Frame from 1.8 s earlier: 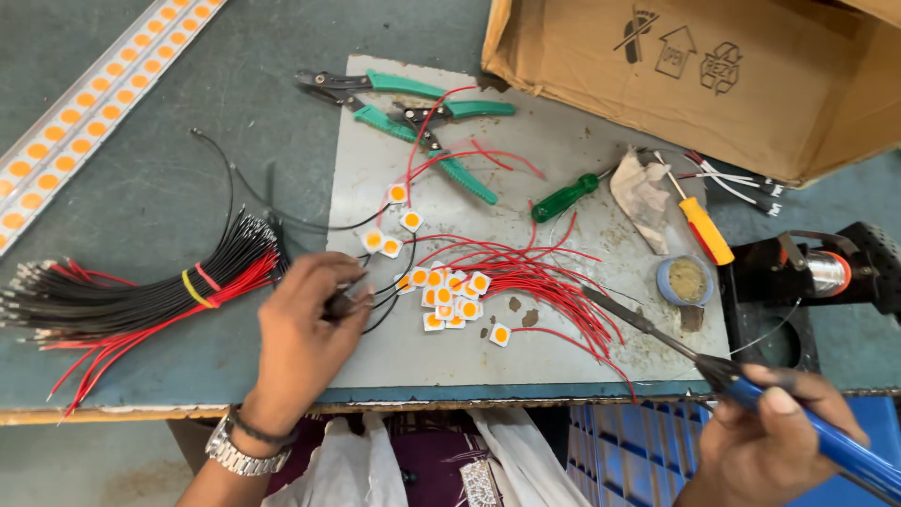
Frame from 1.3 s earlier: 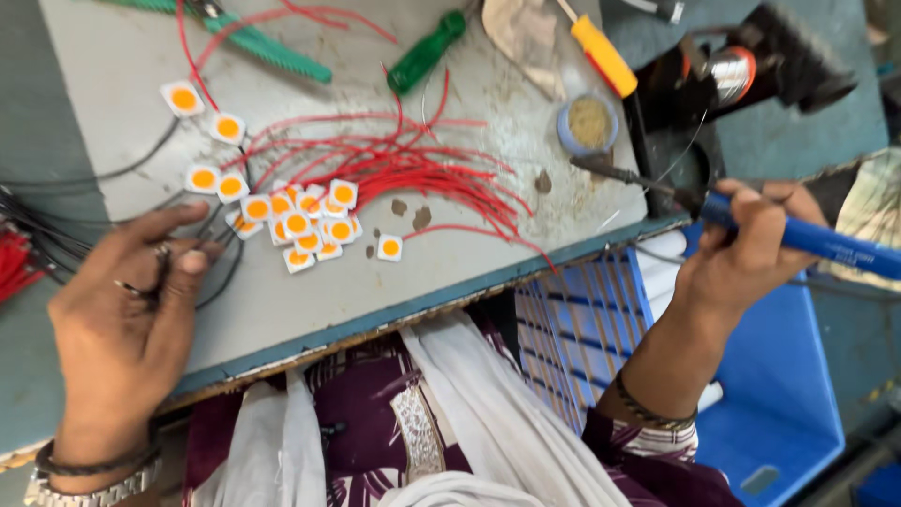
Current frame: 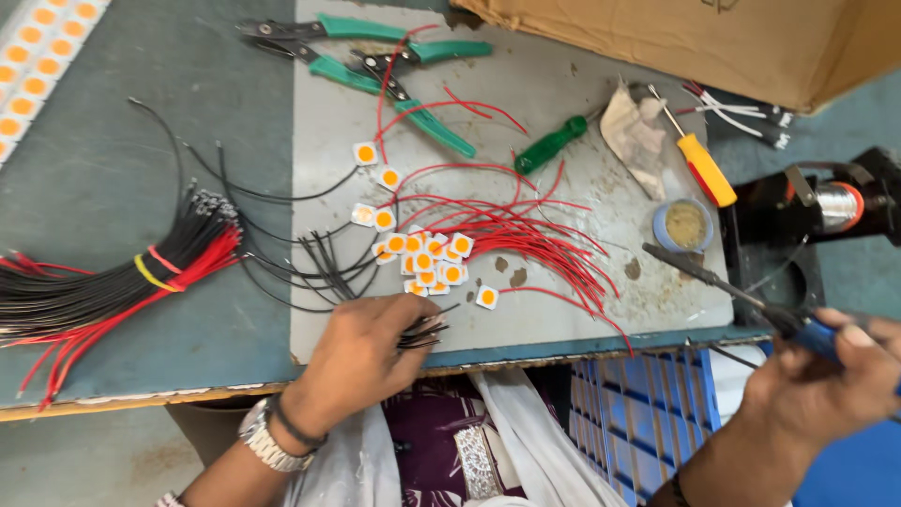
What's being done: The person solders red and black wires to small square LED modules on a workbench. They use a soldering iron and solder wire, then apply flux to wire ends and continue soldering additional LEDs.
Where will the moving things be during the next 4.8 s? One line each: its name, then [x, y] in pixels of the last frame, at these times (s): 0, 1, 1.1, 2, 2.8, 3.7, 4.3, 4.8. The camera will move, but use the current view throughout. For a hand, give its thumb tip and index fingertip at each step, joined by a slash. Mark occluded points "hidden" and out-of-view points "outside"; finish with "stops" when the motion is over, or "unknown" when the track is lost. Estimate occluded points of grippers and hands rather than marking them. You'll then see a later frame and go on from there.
blue soldering iron: [814, 334] [717, 355] [705, 355] [636, 347] [633, 345] [635, 342] [664, 340] [795, 296]
small bunch of black wires: [349, 296] [382, 269] [382, 270] [378, 267] [383, 273] [384, 273] [383, 273] [316, 289]
square LED module: [487, 297] [487, 297] [487, 297] [487, 297] [487, 297] [487, 297] [487, 297] [395, 227]
left hand: [428, 338]/[430, 316] [457, 324]/[471, 297] [458, 323]/[471, 298] [459, 329]/[456, 312] [457, 338]/[458, 310] [457, 341]/[462, 310] [457, 342]/[459, 312] [429, 305]/[427, 295]
right hand: [859, 344]/[843, 345] [735, 352]/[734, 335] [708, 341]/[690, 334] [599, 329]/[592, 321] [595, 328]/[591, 323] [600, 324]/[595, 317] [632, 321]/[626, 312] [832, 322]/[796, 305]

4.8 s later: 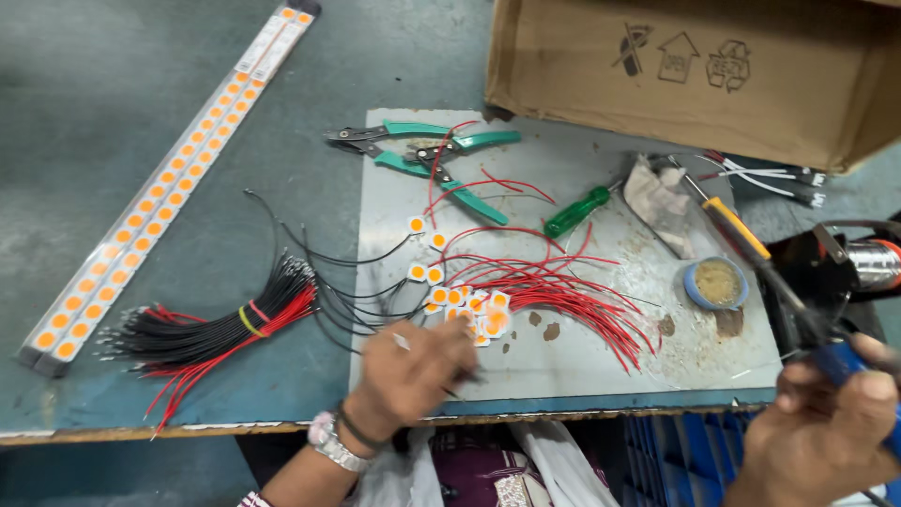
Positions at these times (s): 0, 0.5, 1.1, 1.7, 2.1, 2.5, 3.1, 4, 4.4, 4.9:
blue soldering iron: [831, 352] [610, 316] [472, 281] [489, 296] [509, 312] [494, 301] [492, 325] [473, 351] [559, 330] [613, 338]
small bunch of black wires: [373, 335] [278, 282] [296, 282] [328, 340] [333, 345] [338, 344] [356, 351] [336, 387] stops
square LED module: [417, 272] [417, 272] [417, 272] [417, 272] [417, 236] [423, 231] stops
square LED module: [438, 283] [351, 213] [364, 216] [356, 216] stops
left hand: [466, 352]/[464, 342] [358, 255]/[346, 230] [366, 267]/[358, 253] [411, 366]/[423, 348] [423, 331]/[418, 317] [424, 339]/[426, 316] [442, 370]/[439, 348] [427, 425]/[411, 403] [426, 420]/[411, 392] [426, 421]/[410, 406]
right hand: [870, 378]/[837, 362] [606, 332]/[615, 296] [449, 328]/[453, 279] [475, 339]/[467, 302] [488, 350]/[491, 316] [477, 349]/[475, 302] [473, 364]/[475, 336] [460, 388]/[454, 370] [524, 370]/[544, 342] [613, 384]/[636, 329]

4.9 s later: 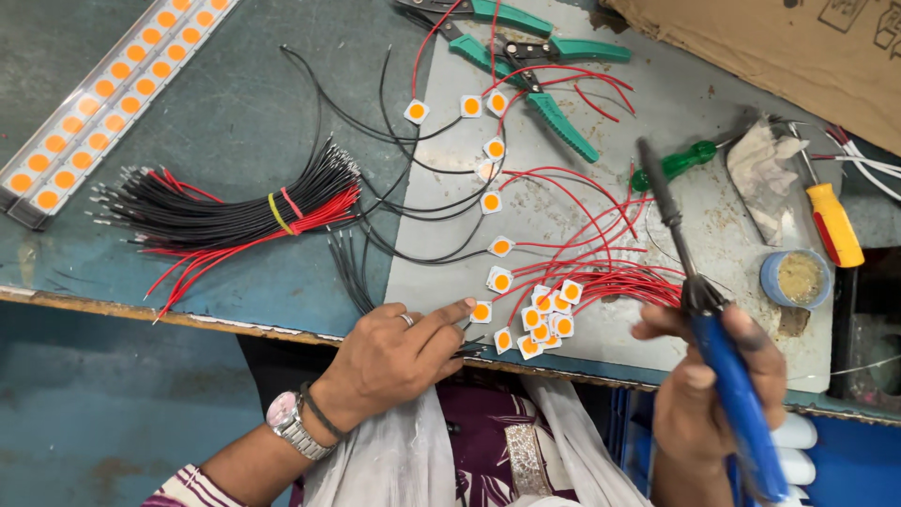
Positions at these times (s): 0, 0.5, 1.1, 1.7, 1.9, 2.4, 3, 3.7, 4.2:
blue soldering iron: [708, 321] [674, 353] [632, 349] [675, 350] [686, 347] [645, 362] [690, 336] [550, 258] [538, 285]
small bunch of black wires: [366, 307] [372, 307] [374, 308] [374, 308] [376, 308] [351, 292] [355, 294] [363, 292] [373, 295]
square LED module: [481, 311] [478, 312] [478, 311] [476, 312] [477, 312] [463, 285] [483, 281] stops
left hand: [458, 360]/[446, 342] [458, 346]/[446, 339] [454, 343]/[452, 334] [449, 342]/[446, 339] [450, 344]/[447, 337] [453, 328]/[439, 307] [445, 314]/[437, 281] [452, 297]/[450, 275] [455, 324]/[464, 297]
right hand: [699, 372]/[735, 316] [673, 348]/[685, 328] [613, 344]/[616, 327] [671, 345]/[669, 334] [685, 347]/[677, 327] [636, 356]/[630, 339] [720, 362]/[706, 318] [501, 290]/[534, 252] [493, 331]/[519, 288]

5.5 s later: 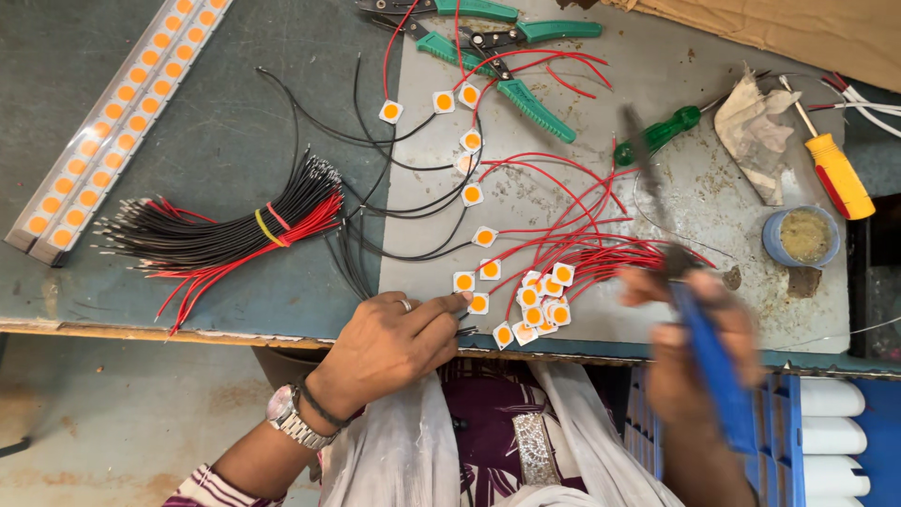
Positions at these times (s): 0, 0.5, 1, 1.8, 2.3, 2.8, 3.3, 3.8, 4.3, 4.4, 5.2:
blue soldering iron: [687, 296] outside outside [886, 354] [663, 357] [630, 350] [637, 353] [633, 356] [679, 346] [706, 336] [522, 267]
small bunch of black wires: [366, 296] [341, 287] [345, 295] [372, 288] [368, 297] [369, 296] [369, 297] [371, 296] [371, 295] [371, 296] [349, 274]
square LED module: [479, 303] [454, 307] [456, 307] [478, 304] [478, 303] [479, 302] [479, 303] [479, 303] [479, 303] [480, 307] [475, 265]
square LED module: [490, 269] [490, 269] [490, 269] [490, 269] [490, 269] [490, 269] [490, 269] [490, 269] [490, 269] [490, 269] [484, 290]
left hand: [453, 344]/[442, 328] [429, 326]/[414, 333] [425, 325]/[415, 324] [449, 352]/[443, 328] [453, 340]/[441, 328] [453, 340]/[444, 327] [454, 339]/[443, 327] [454, 341]/[444, 327] [453, 342]/[444, 328] [452, 349]/[442, 330] [426, 283]/[425, 265]
right hand: [664, 330]/[697, 281] outside outside outside [630, 344]/[636, 331] [585, 333]/[593, 323] [594, 335]/[603, 325] [588, 338]/[597, 328] [656, 331]/[664, 322] [693, 320]/[706, 305] [505, 295]/[506, 271]

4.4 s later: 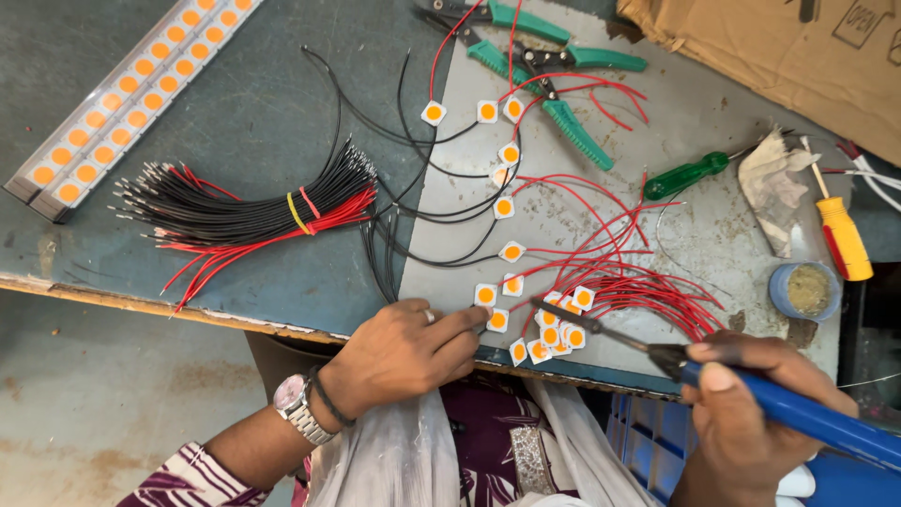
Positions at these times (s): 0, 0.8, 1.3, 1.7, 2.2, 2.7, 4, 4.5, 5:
blue soldering iron: [725, 377] [552, 287] [546, 300] [545, 305] [593, 317] [703, 406] [651, 389] [669, 391] [653, 388]
small bunch of black wires: [390, 296] [377, 271] [390, 290] [385, 293] [392, 297] [393, 300] stops
square LED module: [497, 320] [502, 279] [484, 304] stops
square LED module: [512, 284] [506, 305] [501, 318] stops
left hand: [465, 359]/[459, 339] [452, 290]/[454, 272] [464, 350]/[470, 331] [465, 359]/[464, 337] [471, 362]/[463, 344] [473, 360]/[468, 342] [471, 361]/[480, 335] stops
right hand: [716, 360]/[726, 347] [528, 312]/[537, 289] [508, 332]/[529, 307] [506, 331]/[528, 309] [554, 339]/[575, 309] [702, 396]/[706, 374] [612, 375]/[616, 355] [630, 375]/[632, 357] [617, 375]/[620, 357]

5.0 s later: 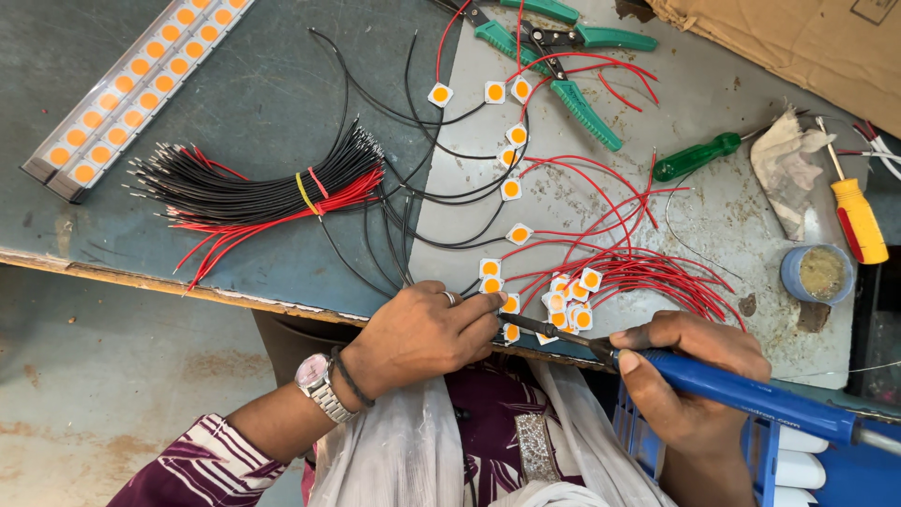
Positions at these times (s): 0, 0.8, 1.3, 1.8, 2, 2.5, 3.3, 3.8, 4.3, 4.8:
blue soldering iron: [662, 366] [663, 365] [685, 369] [662, 361] [664, 362] [689, 341] [563, 302] [563, 311] [557, 311] [652, 324]
square LED module: [510, 303] [510, 303] [511, 303] [511, 302] [510, 302] [511, 303] [516, 285] stops
left hand: [482, 340]/[484, 318] [488, 348]/[484, 321] [489, 347]/[486, 320] [488, 347]/[483, 322] [487, 347]/[486, 319] [487, 346]/[485, 319] [465, 311]/[485, 288] [476, 351]/[483, 333] [482, 353]/[466, 343] [486, 348]/[487, 331]
right hand: [625, 354]/[629, 336] [624, 353]/[628, 336] [646, 353]/[650, 334] [631, 349]/[631, 334] [632, 350]/[635, 333] [670, 330]/[672, 304] [513, 334]/[539, 302] [521, 340]/[542, 315] [514, 337]/[533, 310] [602, 348]/[638, 325]

